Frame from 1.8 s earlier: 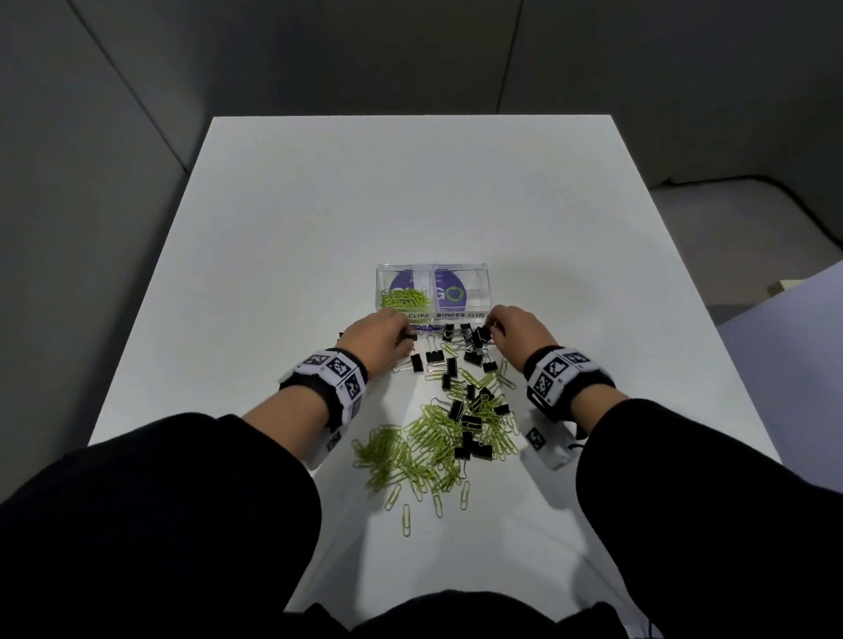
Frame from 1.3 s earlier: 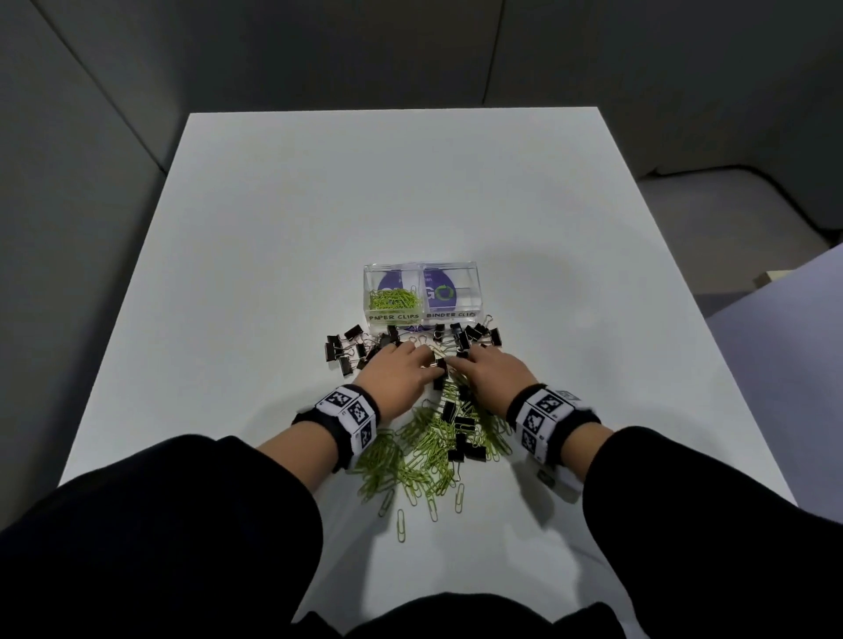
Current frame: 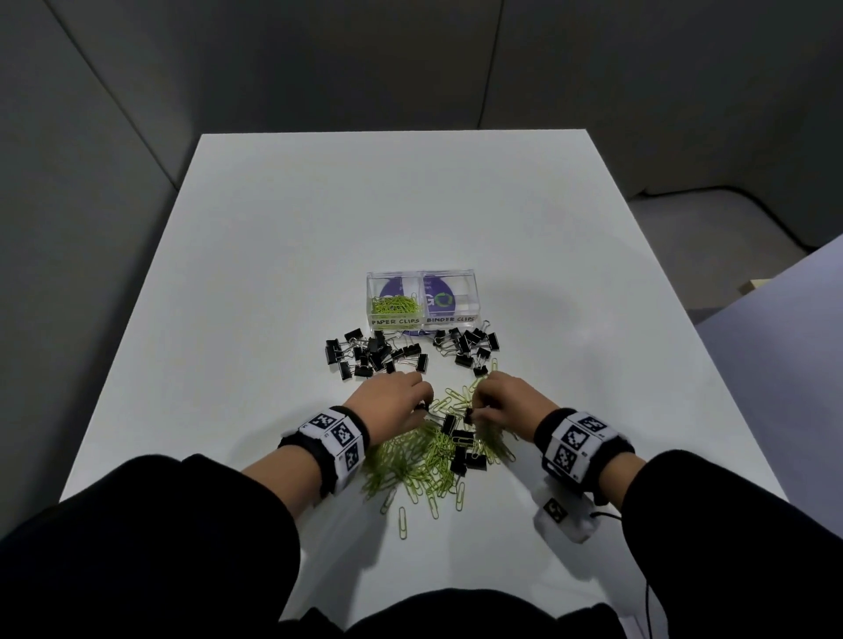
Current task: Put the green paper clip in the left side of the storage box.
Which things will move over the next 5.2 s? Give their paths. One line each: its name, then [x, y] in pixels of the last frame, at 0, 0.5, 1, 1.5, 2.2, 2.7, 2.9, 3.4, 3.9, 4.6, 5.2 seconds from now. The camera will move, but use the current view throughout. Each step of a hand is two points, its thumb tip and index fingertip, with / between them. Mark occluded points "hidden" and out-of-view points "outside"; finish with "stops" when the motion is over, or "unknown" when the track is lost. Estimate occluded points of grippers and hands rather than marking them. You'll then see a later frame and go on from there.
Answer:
black binder clip: [476, 461] [476, 461] [476, 461] [476, 461] [476, 461] [476, 461] [476, 461] [476, 461] [476, 461] [476, 461] [493, 456]
black binder clip: [462, 436] [462, 436] [462, 436] [462, 436] [462, 436] [462, 436] [462, 436] [462, 436] [467, 446] [427, 414] [393, 388]
black binder clip: hidden hidden hidden hidden [476, 428] [509, 422] [509, 422] [509, 422] [508, 423] hidden hidden
left hand: [431, 407]/[432, 390] [409, 372]/[414, 360] [447, 425]/[451, 401] [445, 422]/[447, 406] [427, 401]/[435, 406] [476, 421]/[468, 396] [479, 414]/[469, 395] [456, 397]/[445, 396] [453, 446]/[480, 434] [439, 418]/[418, 422] [403, 387]/[391, 398]
right hand: [472, 412]/[477, 412] [475, 398]/[488, 410] [470, 431]/[470, 419] [475, 434]/[468, 419] [473, 440]/[469, 412] [498, 386]/[497, 385] [488, 399]/[482, 382] [515, 390]/[509, 401] [499, 427]/[510, 415] [506, 430]/[498, 439] [488, 457]/[500, 445]

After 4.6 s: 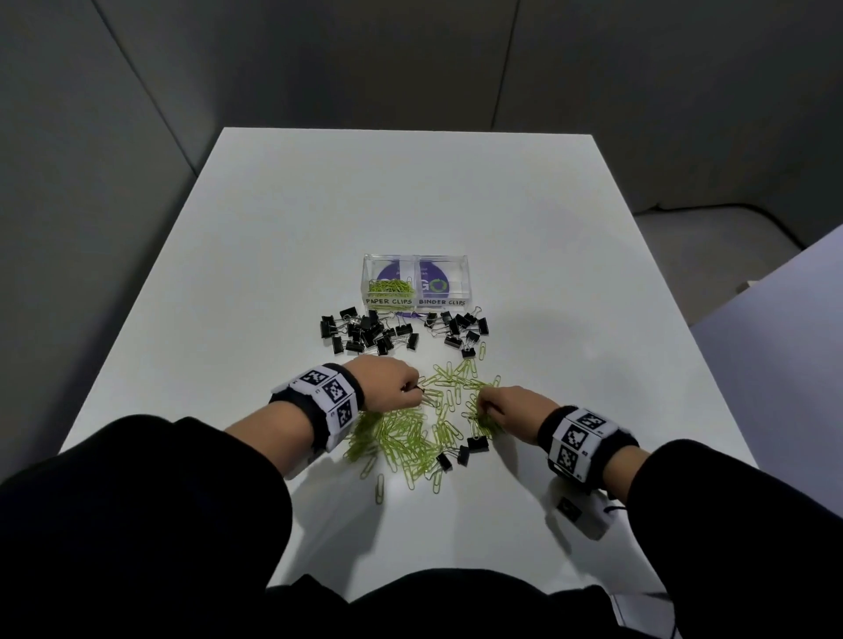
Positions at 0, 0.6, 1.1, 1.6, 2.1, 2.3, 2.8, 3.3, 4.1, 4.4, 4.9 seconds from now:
black binder clip: [478, 444] [474, 430] [474, 417] hidden hidden hidden hidden hidden hidden hidden hidden
black binder clip: [462, 455] [462, 455] [450, 430] [481, 429] hidden hidden hidden hidden hidden hidden hidden
black binder clip: [444, 461] [444, 461] [444, 461] [444, 461] [444, 461] [444, 461] [440, 444] [436, 428] [437, 380] hidden hidden
black binder clip: [412, 386] [383, 361] [401, 327] hidden hidden hidden hidden hidden hidden hidden hidden
left hand: [423, 390]/[404, 394] [392, 361]/[380, 372] [399, 325]/[409, 311] [464, 469]/[464, 432] [452, 429]/[457, 416] [424, 423]/[428, 421] [441, 452]/[443, 436] [436, 417]/[457, 409] [440, 384]/[440, 371] [409, 340]/[409, 330] [402, 358]/[406, 343]
right hand: [488, 406]/[481, 416] [468, 431]/[482, 421] [460, 436]/[482, 419] [473, 448]/[491, 433] [484, 429]/[477, 427] [453, 440]/[455, 437] [476, 374]/[475, 372] [405, 324]/[388, 327] [502, 369]/[500, 364] [490, 378]/[478, 352] [499, 397]/[495, 366]

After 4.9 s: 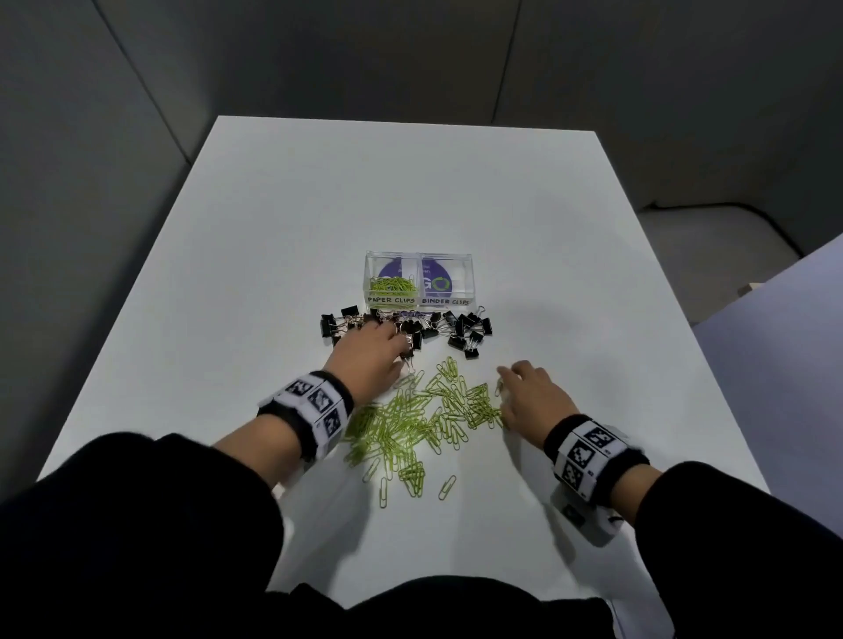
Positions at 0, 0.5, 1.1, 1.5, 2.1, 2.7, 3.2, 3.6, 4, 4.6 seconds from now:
pile of green paper clips: [419, 419] [420, 419] [418, 419] [417, 416] [418, 425] [427, 419] [424, 419] [427, 439] stops
small bunch of green paper clips: hidden hidden hidden hidden hidden hidden hidden hidden [401, 409] [386, 387]
small bunch of green paper clips: hidden hidden hidden hidden hidden hidden hidden hidden [437, 405] [427, 320]
left hand: [405, 358]/[408, 342] [382, 436]/[382, 410] [402, 489]/[407, 418] [404, 463]/[407, 425] [407, 451]/[421, 389] [412, 440]/[412, 377] [408, 447]/[415, 379] [411, 419]/[415, 391] [394, 400]/[413, 394] [378, 389]/[394, 378]
right hand: [502, 398]/[498, 366] [470, 417]/[458, 395] [443, 469]/[433, 409] [429, 451]/[425, 443] [435, 431]/[430, 381] [465, 397]/[445, 378] [442, 446]/[439, 373] [435, 412]/[429, 392] [440, 404]/[434, 396] [436, 322]/[426, 315]

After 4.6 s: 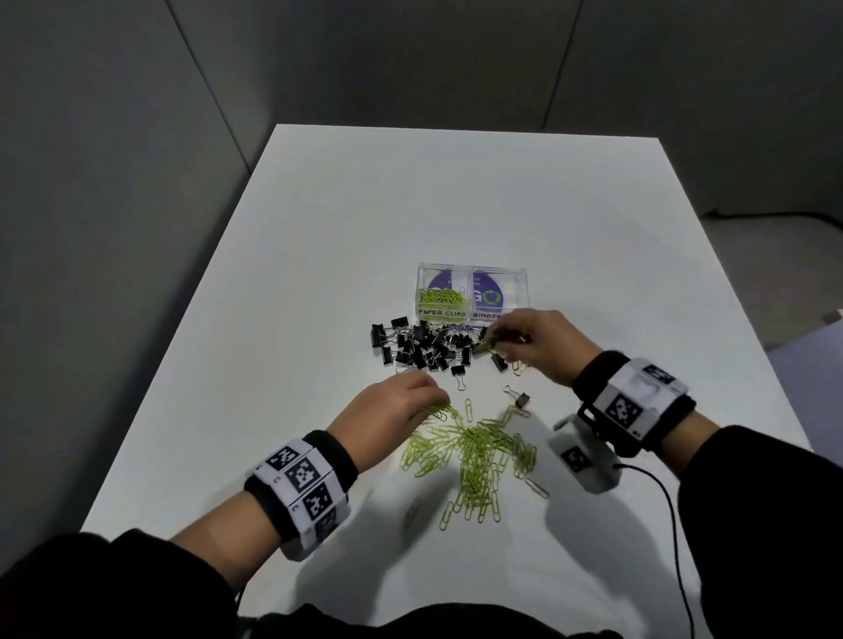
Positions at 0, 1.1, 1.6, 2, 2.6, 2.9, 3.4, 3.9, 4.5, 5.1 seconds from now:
pile of green paper clips: [474, 455] [474, 455] [474, 455] [473, 451] [468, 460] [471, 457] [473, 449] [473, 457] [458, 464] [458, 464]
small bunch of green paper clips: [440, 411] [456, 299] [444, 297] hidden hidden hidden hidden hidden hidden hidden
small bunch of green paper clips: hidden hidden hidden hidden hidden hidden hidden hidden [452, 436] [442, 382]
small bunch of green paper clips: hidden hidden hidden hidden hidden hidden hidden hidden [489, 438] [487, 356]
black binder clip: [522, 401] [522, 401] [521, 398] [522, 376] stops
left hand: [432, 413]/[448, 402] [445, 291]/[467, 288] [449, 442]/[468, 411] [427, 504]/[443, 438] [422, 478]/[430, 449] [459, 481]/[467, 417] [464, 462]/[474, 418] [459, 445]/[465, 428] [455, 439]/[458, 426] [437, 376]/[449, 367]
right hand: [494, 346]/[483, 338] [513, 382]/[504, 377] [539, 454]/[523, 426] [503, 443]/[506, 414] [522, 465]/[516, 460] [491, 464]/[508, 414] [477, 468]/[487, 428] [488, 447]/[488, 435] [494, 438]/[488, 427] [488, 354]/[480, 350]

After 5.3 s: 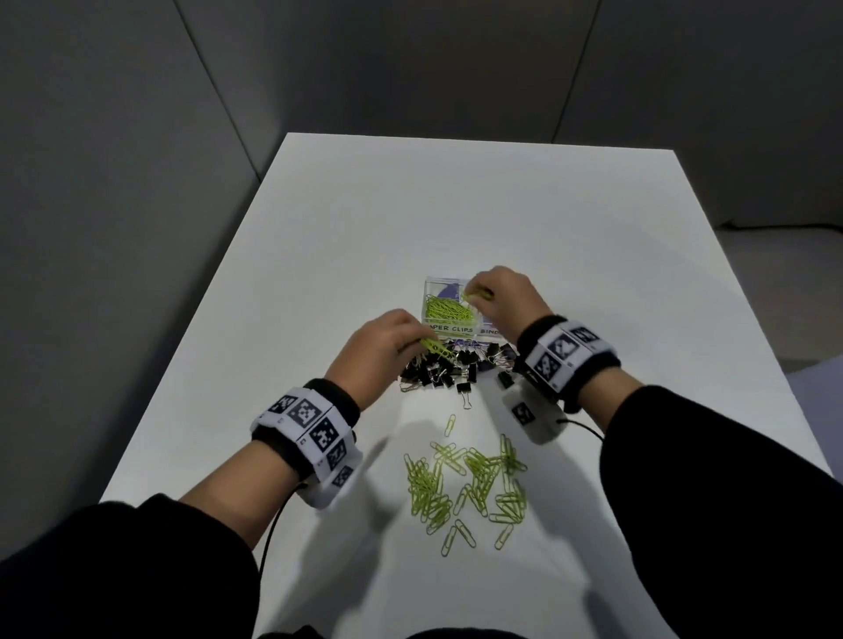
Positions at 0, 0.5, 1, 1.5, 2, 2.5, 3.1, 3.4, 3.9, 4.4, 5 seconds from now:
small bunch of green paper clips: [436, 348] [454, 281] [450, 307] hidden hidden hidden hidden hidden hidden hidden hidden
small bunch of green paper clips: hidden hidden hidden hidden hidden hidden hidden [457, 461] [452, 455] [445, 430] [429, 302]
small bunch of green paper clips: hidden hidden hidden hidden hidden hidden hidden [477, 462] [482, 456] [492, 439] [449, 302]
left hand: [424, 340]/[435, 331] [447, 276]/[455, 271] [462, 367]/[478, 367] [462, 503]/[474, 459] [428, 497]/[435, 440] [459, 510]/[458, 438] [453, 478]/[454, 444] [447, 461]/[451, 447] [442, 447]/[447, 441] [445, 426]/[454, 418] [428, 302]/[436, 295]
right hand: [469, 293]/[465, 291] [486, 332]/[478, 328] [505, 422]/[500, 417] [485, 506]/[481, 454] [498, 493]/[496, 469] [465, 512]/[474, 436] [476, 471]/[473, 447] [483, 459]/[479, 450] [495, 454]/[485, 443] [501, 437]/[490, 434] [454, 297]/[440, 291]

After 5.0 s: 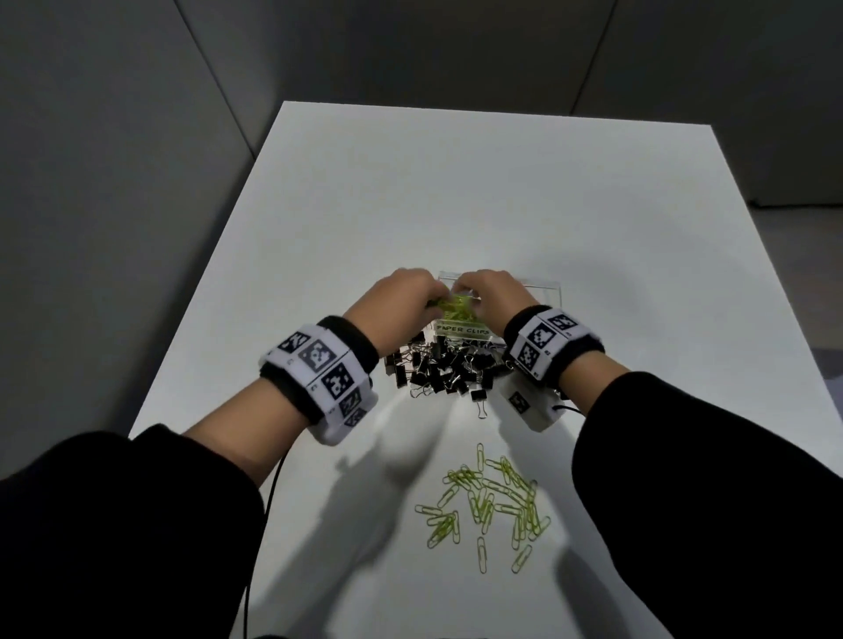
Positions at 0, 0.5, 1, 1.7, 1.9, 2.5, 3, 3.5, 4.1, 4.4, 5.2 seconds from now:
small bunch of green paper clips: [445, 304] [479, 307] hidden hidden hidden hidden hidden hidden hidden hidden hidden
left hand: [445, 306]/[453, 296] [481, 301]/[489, 290] [481, 408]/[491, 389] [436, 532]/[447, 477] [449, 508]/[455, 484] [471, 500]/[472, 462] [463, 477]/[468, 465] [459, 458]/[474, 448] [461, 460]/[449, 458] [451, 435]/[438, 461] [459, 468]/[453, 450]
right hand: [470, 296]/[455, 288] [526, 407]/[515, 404] [533, 516]/[524, 475] [521, 559]/[517, 546] [501, 524]/[498, 519] [497, 491]/[487, 461] [505, 474]/[497, 466] [528, 456]/[519, 459] [527, 447]/[532, 474] [547, 526]/[542, 486] [508, 476]/[514, 462]

